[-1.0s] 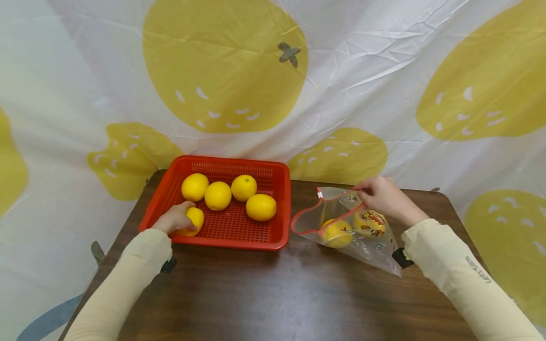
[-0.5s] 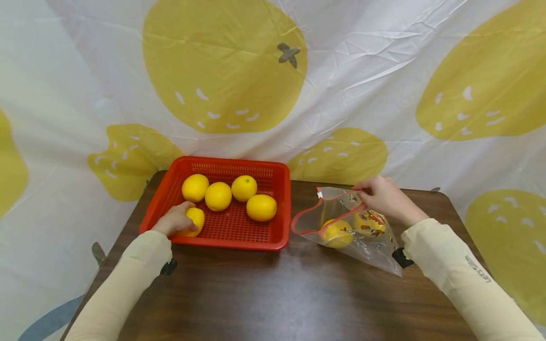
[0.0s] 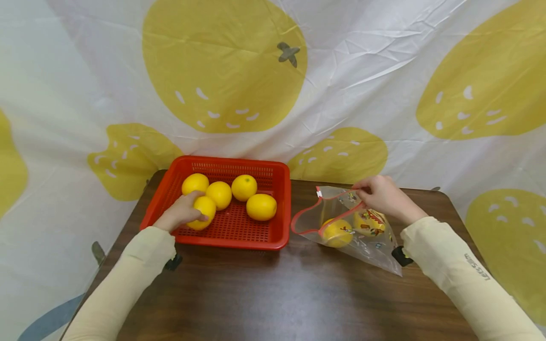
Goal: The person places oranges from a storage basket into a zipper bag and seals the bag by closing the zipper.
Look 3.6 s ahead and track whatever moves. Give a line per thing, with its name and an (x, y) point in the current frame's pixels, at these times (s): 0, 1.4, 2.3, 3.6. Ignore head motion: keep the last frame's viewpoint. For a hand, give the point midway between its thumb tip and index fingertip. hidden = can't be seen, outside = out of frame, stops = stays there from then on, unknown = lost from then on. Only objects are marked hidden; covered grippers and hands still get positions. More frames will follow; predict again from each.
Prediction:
yellow orange: (200, 212) (306, 211) (335, 213) (341, 212)
left hand: (213, 203) (311, 204) (330, 204) (278, 191)

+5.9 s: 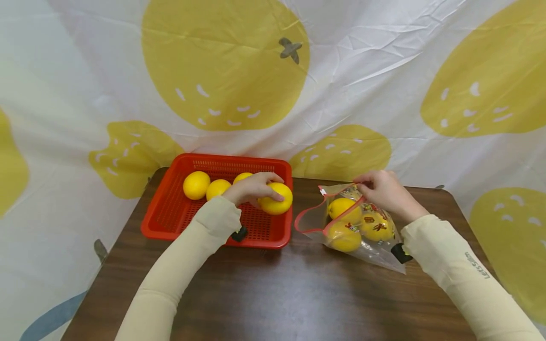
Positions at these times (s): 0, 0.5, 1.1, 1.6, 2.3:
yellow orange: (276, 198) (309, 208) (332, 211) (345, 211) (345, 209)
left hand: (287, 190) (314, 196) (332, 201) (335, 202) (275, 171)

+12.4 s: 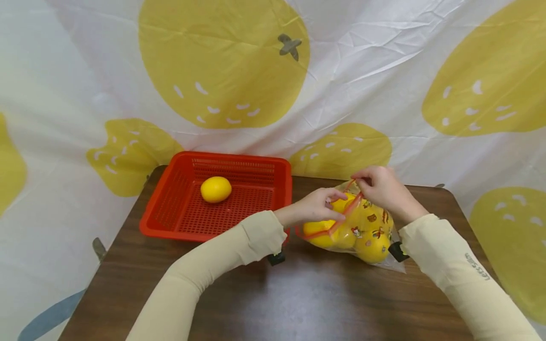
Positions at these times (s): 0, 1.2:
left hand: (344, 205) (240, 169)

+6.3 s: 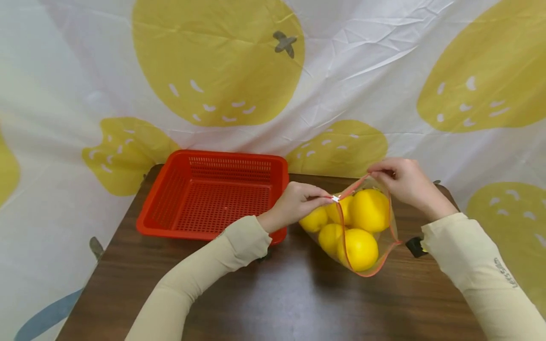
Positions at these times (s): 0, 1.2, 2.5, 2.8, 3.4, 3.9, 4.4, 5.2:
clear zipper bag with red seal: (351, 225) (349, 219) (351, 222) (352, 228) (348, 238) (345, 236) (337, 219) (336, 214)
left hand: (332, 200) (315, 184) (317, 188) (320, 188) (319, 189) (320, 187) (304, 181) (292, 175)
right hand: (367, 173) (400, 213) (393, 183) (340, 181) (320, 193) (329, 193) (349, 192) (399, 194)

